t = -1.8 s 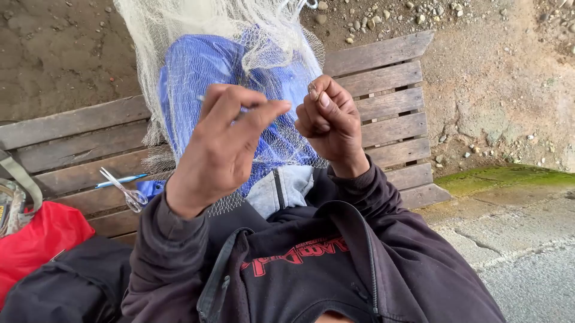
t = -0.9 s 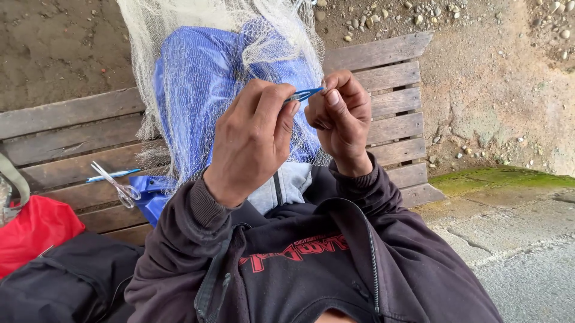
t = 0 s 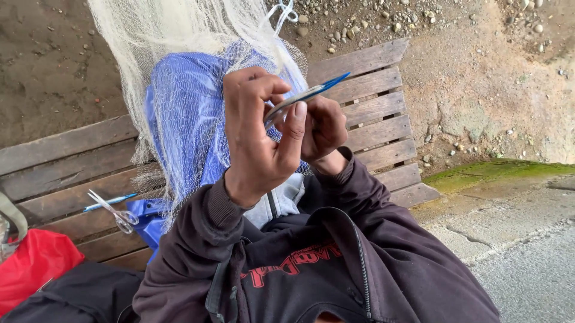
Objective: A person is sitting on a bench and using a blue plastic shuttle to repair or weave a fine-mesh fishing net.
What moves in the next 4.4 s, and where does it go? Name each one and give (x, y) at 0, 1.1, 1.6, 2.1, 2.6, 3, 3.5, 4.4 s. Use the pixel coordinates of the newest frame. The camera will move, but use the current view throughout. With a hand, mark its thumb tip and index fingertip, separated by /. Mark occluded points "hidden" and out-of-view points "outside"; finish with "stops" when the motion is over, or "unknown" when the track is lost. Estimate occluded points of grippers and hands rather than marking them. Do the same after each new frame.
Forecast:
blue plastic netting shuttle: (304, 96) (345, 32) (260, 106) (295, 152) (104, 108) (180, 112) (147, 172) (207, 173)
white fine-mesh fishing net: (216, 76) (194, 77) (192, 62) (202, 80) (223, 80) (202, 70) (202, 81) (210, 85)
left hand: (297, 106)/(284, 92) outside/(364, 12) (266, 91)/(265, 91) (308, 145)/(310, 142) (132, 97)/outside (231, 110)/(259, 113) (205, 160)/(235, 155) (254, 188)/(251, 191)
right hand: (303, 113)/(295, 109) (284, 91)/(284, 88) (291, 85)/(286, 84) (288, 74)/(289, 76) (281, 78)/(279, 80) (279, 77)/(278, 78) (270, 87)/(274, 81) (242, 96)/(248, 98)

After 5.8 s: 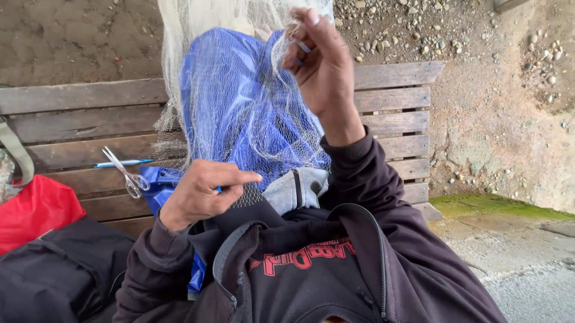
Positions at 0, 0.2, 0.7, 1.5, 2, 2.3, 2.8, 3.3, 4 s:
blue plastic netting shuttle: (218, 188) (214, 178) (197, 173) (161, 162) (224, 199) (226, 215) (96, 199) (142, 118) (156, 67)
white fine-mesh fishing net: (252, 67) (256, 66) (259, 68) (267, 66) (254, 65) (242, 74) (262, 63) (244, 75) (251, 79)
left hand: (239, 182)/(261, 180) (236, 165)/(253, 163) (284, 181)/(307, 169) (189, 146)/(196, 133) (245, 202)/(256, 195) (237, 225)/(255, 229) (114, 203)/(139, 188) (128, 110)/(135, 111) (111, 59)/(115, 97)
right hand: (310, 19)/(298, 17) (349, 24)/(339, 20) (360, 62)/outside (358, 95)/(413, 42) (298, 78)/(297, 64) (244, 65)/(242, 51) (201, 89)/(191, 78) (176, 111)/(157, 100) (182, 112)/(173, 115)

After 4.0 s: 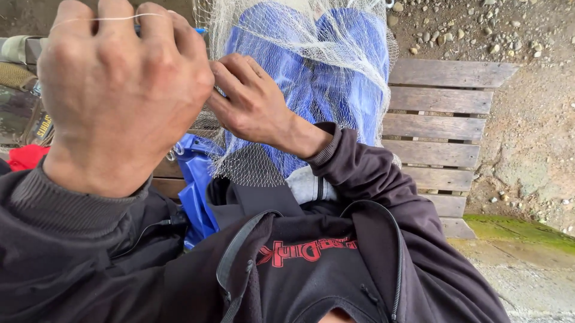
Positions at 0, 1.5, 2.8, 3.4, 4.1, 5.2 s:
blue plastic netting shuttle: (198, 31) (210, 10) (305, 28) (327, 31) (328, 49) (372, 40)
white fine-mesh fishing net: (292, 56) (303, 47) (330, 68) (331, 75) (335, 60) (272, 12)
left hand: (155, 18)/(155, 57) (249, 13)/(233, 36) (363, 54)/(348, 28) (375, 43)/(356, 45) (339, 30)/(339, 45) (403, 33)/(409, 45)
right hand: (218, 82)/(209, 84) (234, 99)/(227, 87) (413, 14)/outside (389, 43)/outside (393, 37)/outside outside

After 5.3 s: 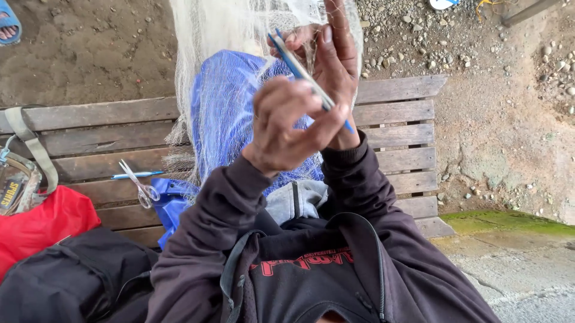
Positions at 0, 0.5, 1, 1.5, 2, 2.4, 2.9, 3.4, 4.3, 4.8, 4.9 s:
blue plastic netting shuttle: (307, 80) (294, 156) (304, 138) (317, 159) (324, 176) (290, 90) (323, 87) (318, 149) (299, 103) (318, 162) (316, 160)
white fine-mesh fishing net: (243, 72) (252, 80) (255, 79) (262, 78) (259, 78) (250, 72) (231, 61) (268, 72) (265, 65) (270, 77) (268, 77)
left hand: (342, 107)/(328, 109) (288, 160)/(302, 152) (325, 132)/(323, 106) (336, 151)/(332, 131) (346, 163)/(339, 149) (321, 75)/(326, 59) (325, 43)/(356, 56) (323, 127)/(328, 137) (343, 101)/(343, 101) (324, 152)/(325, 148) (318, 151)/(321, 146)
right hand: (327, 38)/outside (356, 41)/(361, 6) (379, 45)/(376, 29) (391, 52)/(387, 34) (366, 76)/(389, 28) (363, 88)/(391, 34) (363, 92)/(383, 41) (352, 90)/(378, 42) (348, 93)/(374, 44) (330, 90)/(345, 63) (320, 95)/(338, 67)

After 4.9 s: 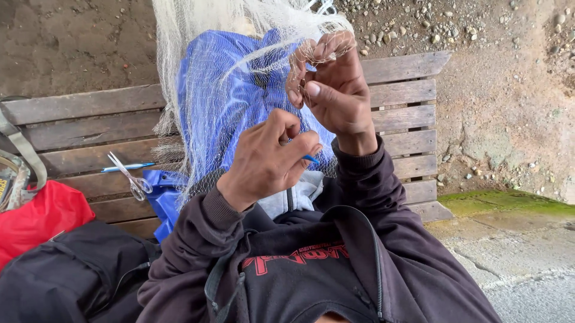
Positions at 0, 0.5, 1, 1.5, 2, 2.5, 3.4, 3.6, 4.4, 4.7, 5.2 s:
blue plastic netting shuttle: (305, 157) (295, 144) (325, 179) (329, 191) (292, 174) (340, 232) (360, 211) (353, 199) (346, 191) (321, 185) (324, 177)
white fine-mesh fishing net: (247, 67) (247, 71) (242, 67) (248, 68) (254, 69) (253, 78) (249, 76) (251, 72) (251, 70) (257, 68) (248, 71)
left hand: (308, 146)/(310, 143) (305, 133)/(303, 129) (331, 166)/(327, 152) (343, 187)/(334, 179) (350, 213)/(345, 197) (354, 230)/(362, 218) (368, 220)/(365, 226) (362, 206)/(360, 216) (356, 198)/(352, 212) (331, 192)/(328, 210) (336, 180)/(328, 203)
right hand: (307, 86)/(326, 54) (312, 112)/(316, 48) (335, 103)/(328, 47) (339, 75)/(356, 48) (344, 67)/(347, 59) (340, 85)/(337, 84) (319, 89)/(325, 78) (321, 89)/(324, 77) (349, 79)/(344, 78) (377, 68)/(374, 66) (364, 73)/(361, 67)

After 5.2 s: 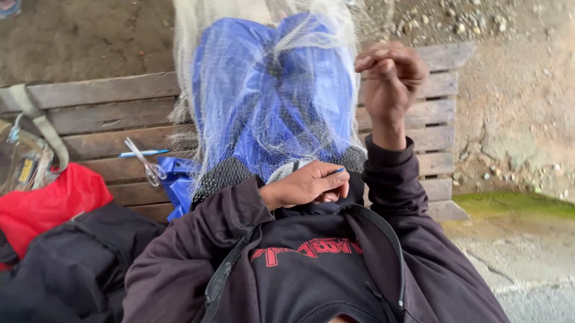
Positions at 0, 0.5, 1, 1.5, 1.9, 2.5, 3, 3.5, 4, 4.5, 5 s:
blue plastic netting shuttle: (337, 171) (250, 142) (174, 73) (323, 95) (358, 91) (343, 100) (386, 156) (302, 102) (271, 201) (301, 187) (299, 191)
white fine-mesh fishing net: (265, 61) (272, 65) (287, 64) (300, 53) (283, 53) (283, 57) (283, 53) (279, 62) (279, 62) (271, 66) (269, 66)
left hand: (349, 175)/(340, 198) (256, 115)/(253, 136) (171, 75)/(178, 76) (333, 80)/(324, 90) (358, 105)/(362, 74) (361, 121)/(356, 102) (377, 143)/(382, 152) (360, 142)/(351, 144) (257, 210)/(269, 176) (295, 160)/(318, 144) (302, 157)/(313, 143)
right hand: (384, 66)/(382, 59) (418, 84)/(412, 74) (371, 98)/(364, 99) (362, 106)/(359, 103) (350, 103)/(350, 107) (343, 99)/(336, 91) (354, 72)/(352, 71) (352, 79)/(353, 76) (332, 76)/(330, 72) (333, 83)/(330, 80) (330, 85)/(329, 84)

